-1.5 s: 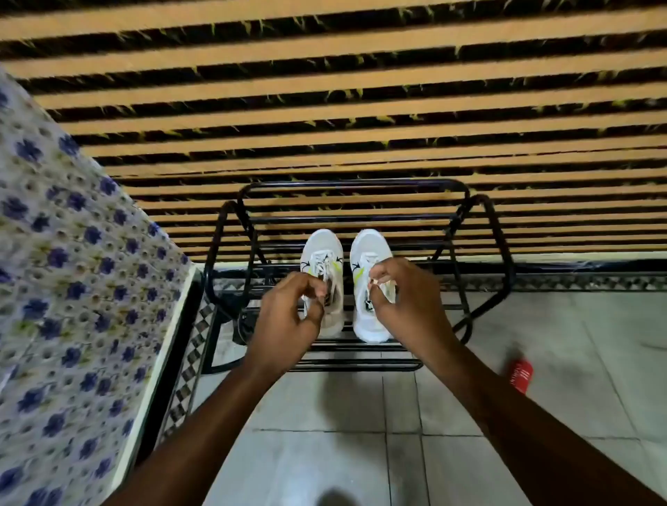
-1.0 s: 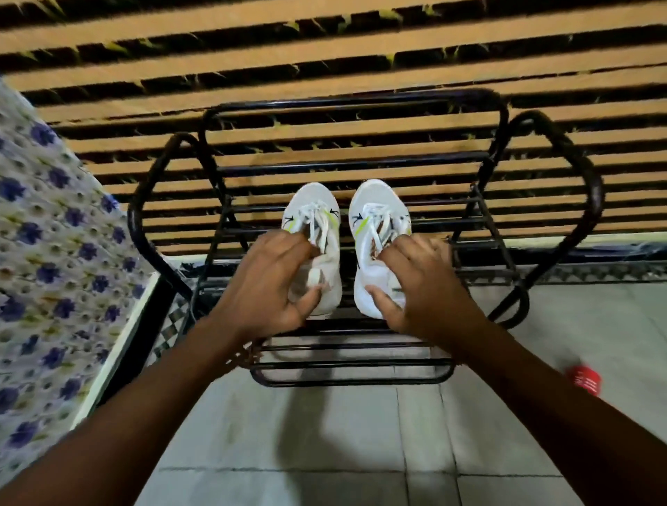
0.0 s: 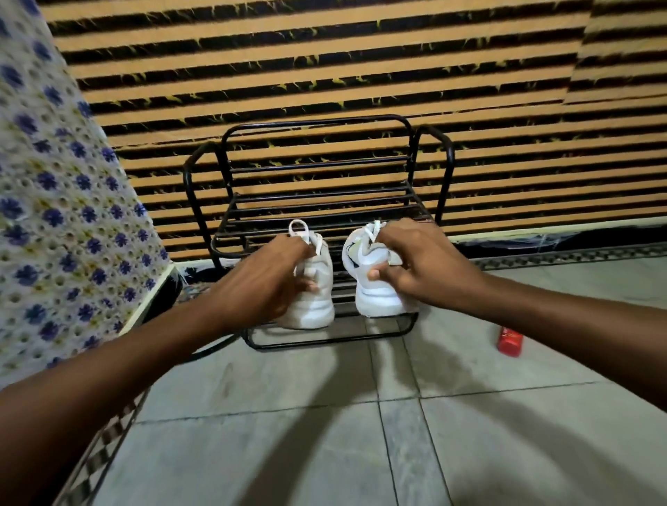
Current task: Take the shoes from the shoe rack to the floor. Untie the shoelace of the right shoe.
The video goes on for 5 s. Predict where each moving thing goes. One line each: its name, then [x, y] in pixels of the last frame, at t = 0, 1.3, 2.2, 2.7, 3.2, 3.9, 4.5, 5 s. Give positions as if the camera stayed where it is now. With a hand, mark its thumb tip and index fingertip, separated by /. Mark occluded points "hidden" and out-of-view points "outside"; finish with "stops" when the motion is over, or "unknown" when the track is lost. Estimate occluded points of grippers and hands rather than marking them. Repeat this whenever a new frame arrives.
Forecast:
white sneaker: [307, 282] [324, 394] stops
white sneaker: [375, 273] [370, 386] [373, 391] stops
white shoelace: [371, 234] [371, 234] [375, 394] [370, 387] [373, 396] [374, 391] [372, 400] [373, 390]
left hand: [312, 284]/[312, 263] [339, 434]/[333, 419] [365, 375]/[368, 371] [357, 372]/[359, 369] [369, 376]/[376, 373] [364, 368]/[367, 366] [363, 370]/[375, 376] [368, 354]/[366, 361]
right hand: [366, 271]/[387, 259] [363, 435]/[374, 418] [378, 397]/[385, 385] [381, 398]/[382, 387] [386, 397]/[386, 392] [386, 397]/[385, 391] [385, 398]/[385, 391] [383, 387]/[382, 388]

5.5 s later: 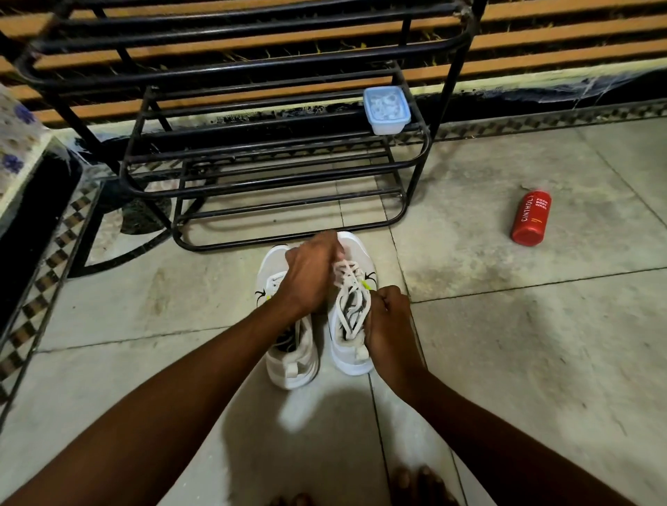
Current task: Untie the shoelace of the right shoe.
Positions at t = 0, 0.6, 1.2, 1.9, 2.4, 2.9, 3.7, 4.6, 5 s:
white shoelace: [351, 291] [351, 298] [343, 280] [346, 284] [349, 294] [351, 295] [361, 299] stops
left hand: [327, 258]/[337, 255] [348, 277]/[350, 277] [291, 235]/[297, 231] [295, 250]/[297, 253] [346, 331]/[350, 276] [352, 334]/[343, 280] [356, 337]/[346, 275] [358, 339]/[342, 269] [360, 340]/[342, 279]
right hand: [367, 299]/[369, 299] [359, 309]/[359, 305] [377, 325]/[370, 305] [378, 313]/[377, 308] [369, 301]/[356, 284] [365, 288]/[364, 283] [381, 288]/[369, 289] [372, 288]/[377, 292] [369, 279]/[382, 289]

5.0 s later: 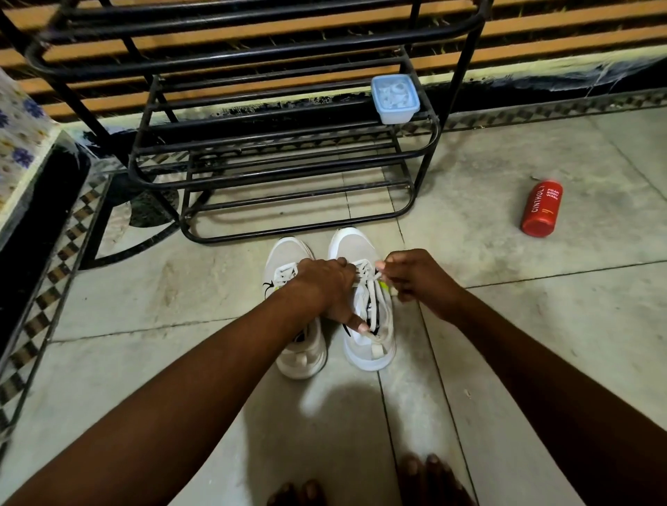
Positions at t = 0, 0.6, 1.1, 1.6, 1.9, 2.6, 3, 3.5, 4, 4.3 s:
white shoelace: [370, 286] [371, 284] [376, 289] [373, 285] [378, 278] [382, 276] [377, 281] [373, 279] [387, 278] [383, 279]
left hand: [368, 331]/[349, 271] [368, 330]/[354, 274] [366, 332]/[352, 274] [382, 327]/[351, 274] [381, 329]/[350, 271] [383, 330]/[350, 273] [383, 330]/[349, 271] [382, 330]/[350, 271] [381, 328]/[352, 269] [373, 295]/[349, 272]
right hand: [377, 270]/[390, 280] [398, 255]/[398, 264] [392, 283]/[381, 263] [390, 270]/[389, 277] [420, 237]/[424, 245] [434, 252]/[433, 255] [395, 241]/[401, 252] [389, 270]/[402, 273] [429, 249]/[461, 256] [405, 269]/[404, 266]

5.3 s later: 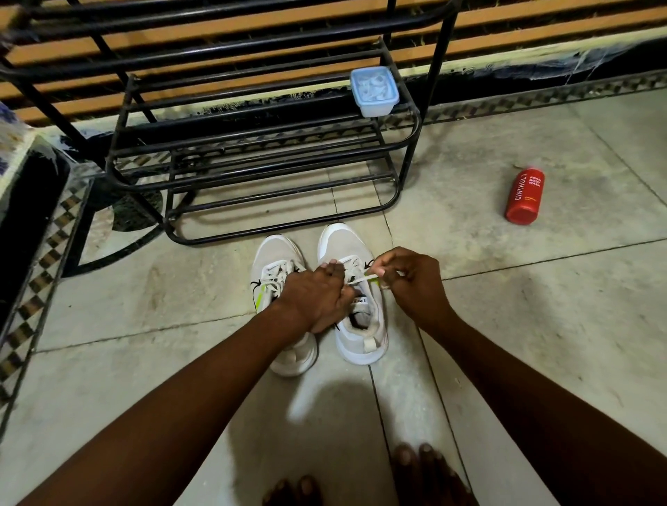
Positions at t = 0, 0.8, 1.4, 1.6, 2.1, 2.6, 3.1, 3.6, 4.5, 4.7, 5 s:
white shoelace: [360, 276] [361, 275] [356, 266] [356, 268] [355, 267] [352, 267] [336, 255] [343, 259] [336, 262] [346, 265] [344, 265]
left hand: [346, 284]/[335, 262] [351, 278]/[345, 273] [338, 263]/[339, 256] [355, 275]/[353, 273] [350, 252]/[345, 257] [337, 236]/[337, 241] [292, 214]/[300, 210] [321, 234]/[328, 239] [293, 248]/[294, 247] [335, 288]/[330, 252] [354, 315]/[340, 267]
right hand: [381, 271]/[375, 276] [369, 309]/[378, 290] [370, 308]/[373, 289] [373, 295]/[368, 287] [377, 302]/[369, 284] [378, 302]/[372, 288] [378, 303]/[371, 288] [379, 302]/[372, 289] [373, 304]/[369, 291] [365, 295]/[362, 260] [356, 271]/[352, 263]

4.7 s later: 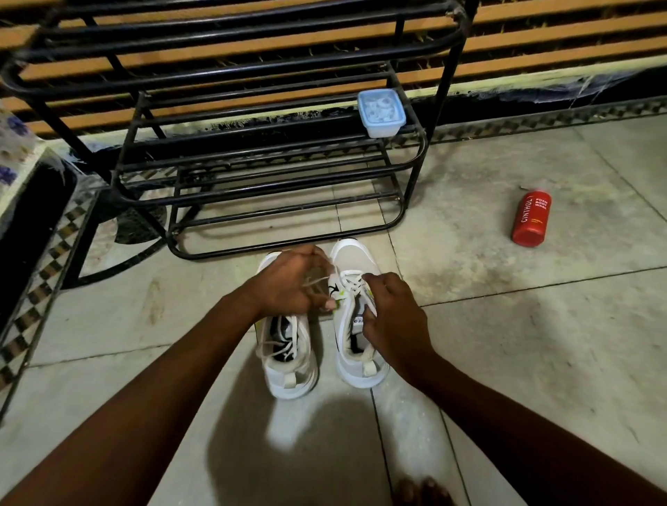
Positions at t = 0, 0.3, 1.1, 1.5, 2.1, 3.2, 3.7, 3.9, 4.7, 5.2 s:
white shoelace: [349, 285] [347, 285] [359, 286] [363, 284] [362, 285] [361, 283] [374, 286] [364, 287] [368, 285] [380, 283]
left hand: [338, 309]/[333, 270] [356, 337]/[343, 286] [363, 344]/[345, 278] stops
right hand: [368, 316]/[366, 280] [359, 291]/[355, 283] [374, 283]/[370, 287] [376, 258]/[380, 266] [383, 279]/[386, 285] [379, 276]/[374, 277] [425, 245]/[429, 246] [386, 292]/[382, 285] [387, 280]/[388, 279] [403, 243]/[404, 263]

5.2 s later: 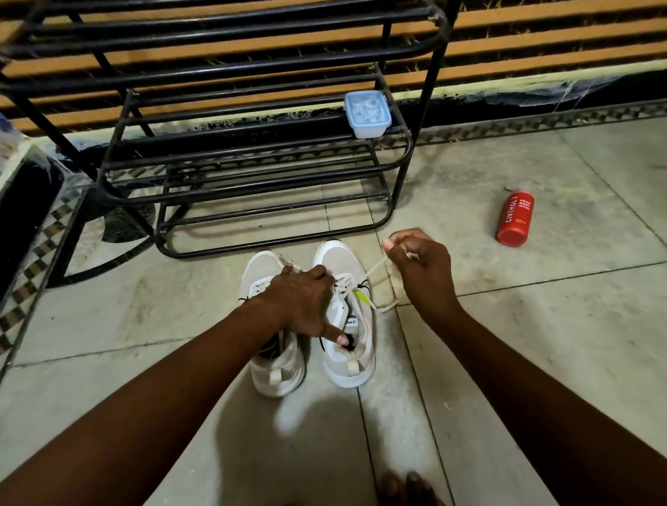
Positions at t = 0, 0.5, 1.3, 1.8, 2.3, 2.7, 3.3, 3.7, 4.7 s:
white shoelace: [365, 282] [342, 287] [350, 285] [350, 285] [346, 282] [335, 282] [345, 282] [346, 284] [351, 285]
left hand: [348, 341]/[334, 279] [349, 330]/[334, 278] [339, 289]/[342, 288] [343, 284]/[335, 275] [343, 285]/[339, 283] [302, 261]/[306, 271] [339, 263]/[335, 269] [342, 273]/[333, 269] [331, 277]/[342, 276]
right hand: [387, 242]/[388, 262] [351, 287]/[354, 287] [357, 322]/[365, 308] [363, 319]/[358, 295] [364, 316]/[363, 298] [365, 316]/[361, 299] [366, 324]/[365, 302] [367, 333]/[365, 308] [370, 318]/[365, 286]

